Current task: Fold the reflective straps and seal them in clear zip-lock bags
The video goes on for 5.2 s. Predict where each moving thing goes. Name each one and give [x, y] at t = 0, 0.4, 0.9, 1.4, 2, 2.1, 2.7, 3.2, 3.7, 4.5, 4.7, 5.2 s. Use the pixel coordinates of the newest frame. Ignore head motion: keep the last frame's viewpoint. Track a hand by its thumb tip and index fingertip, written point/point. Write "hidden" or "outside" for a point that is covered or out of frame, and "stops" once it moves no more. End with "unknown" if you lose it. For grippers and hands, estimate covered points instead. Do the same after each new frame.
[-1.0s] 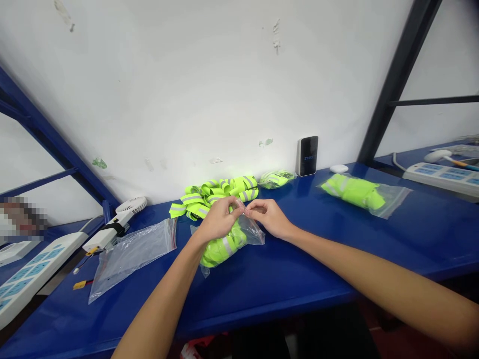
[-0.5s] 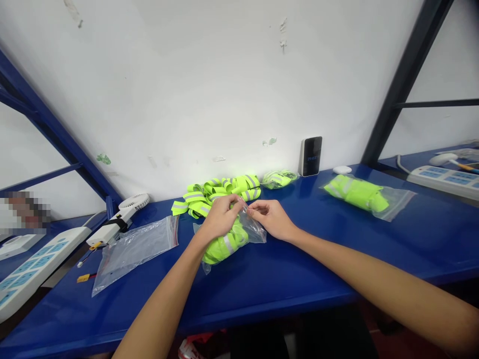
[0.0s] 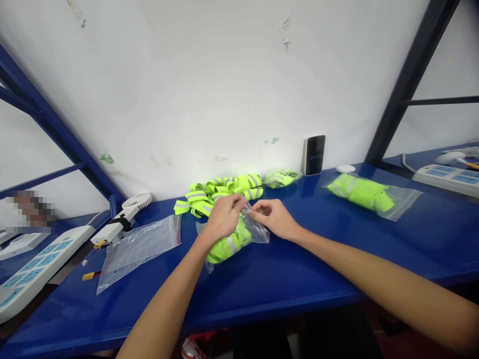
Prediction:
clear zip-lock bag with folded reflective strap: [231, 239] [230, 239] [232, 235] [242, 252] [242, 253] [242, 256] [244, 260] [250, 256] [251, 257] [253, 257] [254, 256] [259, 260]
left hand: [244, 200]/[244, 211] [248, 209]/[249, 211] [236, 198]/[232, 198] [238, 214]/[237, 219] [239, 215]/[234, 226] [240, 216]/[236, 227] [240, 228]/[241, 231] [244, 222]/[242, 227] [246, 221]/[244, 227] [246, 220]/[245, 226] [246, 221]/[244, 227] [252, 223]/[249, 229]
right hand: [249, 214]/[250, 218] [250, 213]/[250, 219] [250, 207]/[251, 209] [256, 208]/[251, 210] [254, 224]/[250, 227] [255, 222]/[254, 227] [251, 219]/[253, 216] [252, 217]/[250, 209] [251, 216]/[250, 222] [252, 217]/[251, 221] [253, 218]/[252, 221] [252, 221]/[252, 227]

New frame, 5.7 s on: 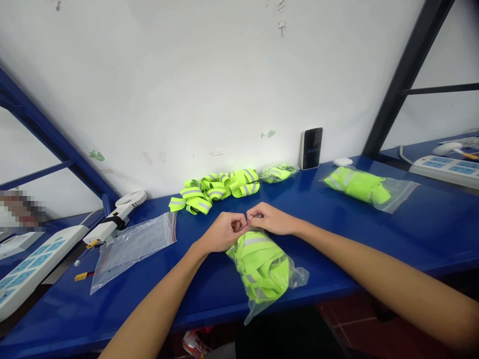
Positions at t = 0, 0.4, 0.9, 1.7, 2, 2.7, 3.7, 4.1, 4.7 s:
clear zip-lock bag with folded reflective strap: [261, 265] [263, 260] [260, 249] [263, 247] [282, 189] [279, 192] [329, 205] stops
neon reflective strap with black buckle: [202, 192] [202, 192] [202, 192] [202, 192] [202, 192] [202, 192] [199, 194] [200, 194] [215, 207]
left hand: [253, 231]/[241, 235] [252, 221]/[243, 230] [246, 215]/[243, 222] [225, 200]/[238, 199] [222, 201]/[226, 200] [227, 208]/[233, 209] [214, 200]/[217, 194] [219, 210]/[206, 189] [239, 230]/[237, 217]
right hand: [251, 222]/[257, 228] [252, 215]/[254, 219] [247, 212]/[249, 217] [251, 205]/[252, 209] [301, 163]/[300, 159] [279, 205]/[273, 184] [250, 202]/[246, 202] [244, 204]/[240, 197] [240, 194]/[237, 181]

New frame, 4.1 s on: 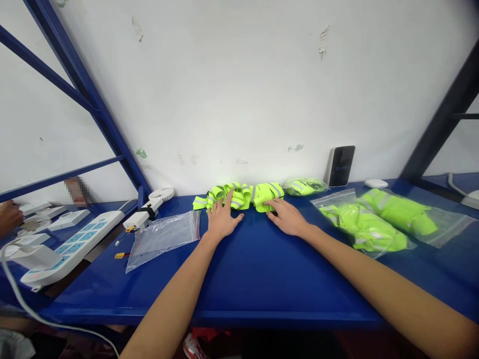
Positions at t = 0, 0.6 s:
neon reflective strap with black buckle: [224, 196] [239, 211]
left hand: [242, 214]/[232, 193] [263, 237]/[260, 224]
right hand: [268, 212]/[264, 205] [264, 202]/[262, 189]

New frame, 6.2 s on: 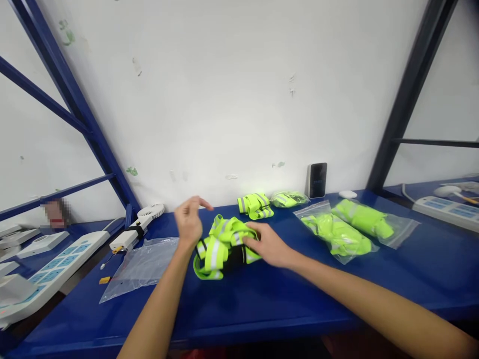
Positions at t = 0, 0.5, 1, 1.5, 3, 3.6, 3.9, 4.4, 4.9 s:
neon reflective strap with black buckle: [225, 247] [242, 229] [239, 233] [234, 246] [241, 240] [243, 242] [255, 259] [255, 250] [269, 238]
left hand: [200, 201]/[212, 212] [240, 237]/[242, 221] [236, 220]/[238, 228] [229, 220]/[239, 219] [227, 238]/[218, 216] [209, 211]/[226, 195] unknown
right hand: [243, 241]/[241, 242] [253, 222]/[246, 224] [257, 228]/[248, 210] [248, 252]/[239, 221] [249, 235]/[243, 228] [244, 225]/[250, 233] [220, 227]/[240, 214] [259, 194]/[276, 187] [283, 179]/[284, 187]

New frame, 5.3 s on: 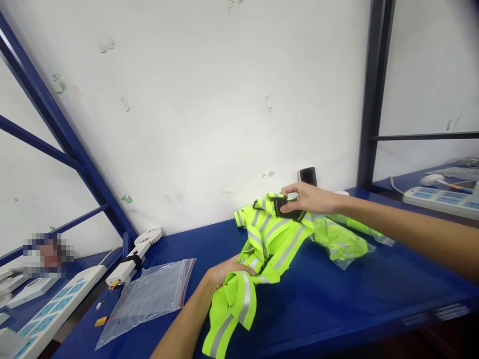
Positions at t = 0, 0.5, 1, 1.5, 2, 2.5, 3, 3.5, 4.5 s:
neon reflective strap with black buckle: [260, 255] [273, 273] [253, 275] [253, 277] [252, 281] [249, 272] [250, 279] [252, 279] [263, 279]
right hand: [281, 210]/[288, 206] [273, 218]/[261, 213] [249, 246]/[235, 229] [251, 245]/[235, 240] [245, 262]/[236, 239] [246, 263]/[245, 215] [248, 268]/[246, 213] [246, 249]/[244, 230] [253, 224]/[256, 234]

